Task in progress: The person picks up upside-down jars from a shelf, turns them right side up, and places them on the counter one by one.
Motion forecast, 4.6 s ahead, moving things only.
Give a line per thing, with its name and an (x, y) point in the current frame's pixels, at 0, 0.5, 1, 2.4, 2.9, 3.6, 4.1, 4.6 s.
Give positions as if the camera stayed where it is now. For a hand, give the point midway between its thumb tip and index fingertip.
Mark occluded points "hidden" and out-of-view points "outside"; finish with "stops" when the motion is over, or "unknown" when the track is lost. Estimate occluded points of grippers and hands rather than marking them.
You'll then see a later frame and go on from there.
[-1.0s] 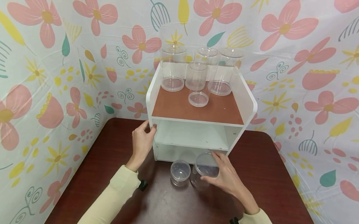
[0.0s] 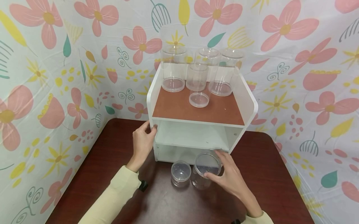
tall narrow clear jar with lid: (204, 78) (204, 78) (204, 78) (204, 78) (203, 78) (211, 79) (220, 86) (230, 102)
right hand: (216, 162) (238, 139) (253, 103) (216, 67) (211, 63) (222, 65) (231, 74) (243, 89)

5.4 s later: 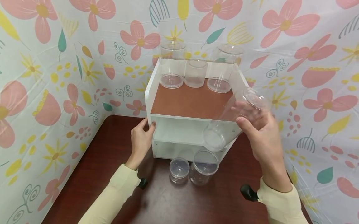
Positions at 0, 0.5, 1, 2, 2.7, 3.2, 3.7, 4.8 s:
tall narrow clear jar with lid: (233, 120) (227, 130) (222, 137) (205, 144) (197, 148) (195, 148) (192, 151) (173, 146)
left hand: (160, 121) (160, 121) (155, 125) (186, 157) (190, 162) (190, 162) (187, 162) (168, 160)
right hand: (246, 107) (243, 117) (235, 125) (218, 135) (210, 138) (207, 139) (207, 140) (244, 132)

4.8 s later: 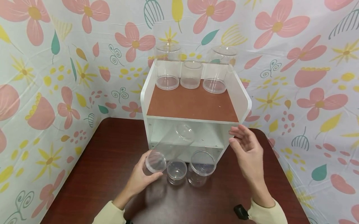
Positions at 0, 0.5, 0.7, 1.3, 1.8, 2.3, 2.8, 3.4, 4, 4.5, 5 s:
tall narrow clear jar with lid: (170, 147) (163, 149) (162, 157) (149, 158) (142, 157) (149, 156) (153, 160) (156, 162) (157, 164) stops
left hand: (164, 162) (153, 162) (148, 163) (137, 158) (136, 150) (148, 147) (155, 152) (160, 154) (161, 155) (163, 156) (159, 151)

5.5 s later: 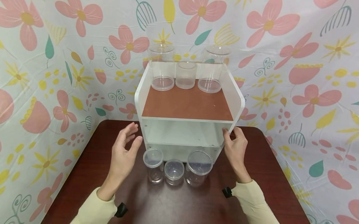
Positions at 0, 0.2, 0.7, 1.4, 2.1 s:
left hand: (144, 130) (139, 117) (140, 70) (157, 48) unknown

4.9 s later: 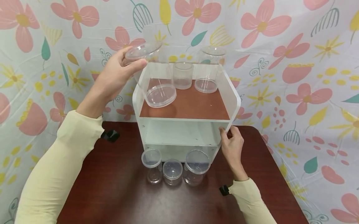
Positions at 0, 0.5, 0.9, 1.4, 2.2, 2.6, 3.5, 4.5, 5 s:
large tall clear jar with lid: (153, 75) (149, 90) (150, 102) (152, 117) (156, 129) (163, 137) (172, 145) (176, 146) (178, 147)
left hand: (148, 54) (141, 71) (140, 85) (141, 101) (149, 116) (157, 124) (164, 133) stops
right hand: (228, 128) (228, 128) (228, 127) (228, 127) (228, 127) (228, 127) (236, 133) (204, 156) (198, 159)

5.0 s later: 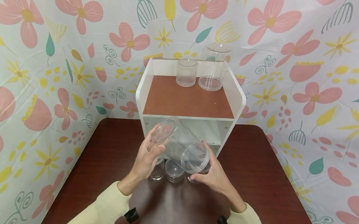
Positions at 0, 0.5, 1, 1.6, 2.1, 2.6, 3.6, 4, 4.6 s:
large tall clear jar with lid: (181, 146) (182, 145) (188, 145) (201, 145) (211, 141) (218, 144) (246, 148) (248, 151) (237, 157)
left hand: (169, 133) (169, 135) (160, 131) (146, 127) (150, 122) (153, 121) stops
right hand: (201, 158) (201, 159) (209, 157) (221, 154) (234, 149) (244, 148) (269, 147) (267, 148) (249, 153)

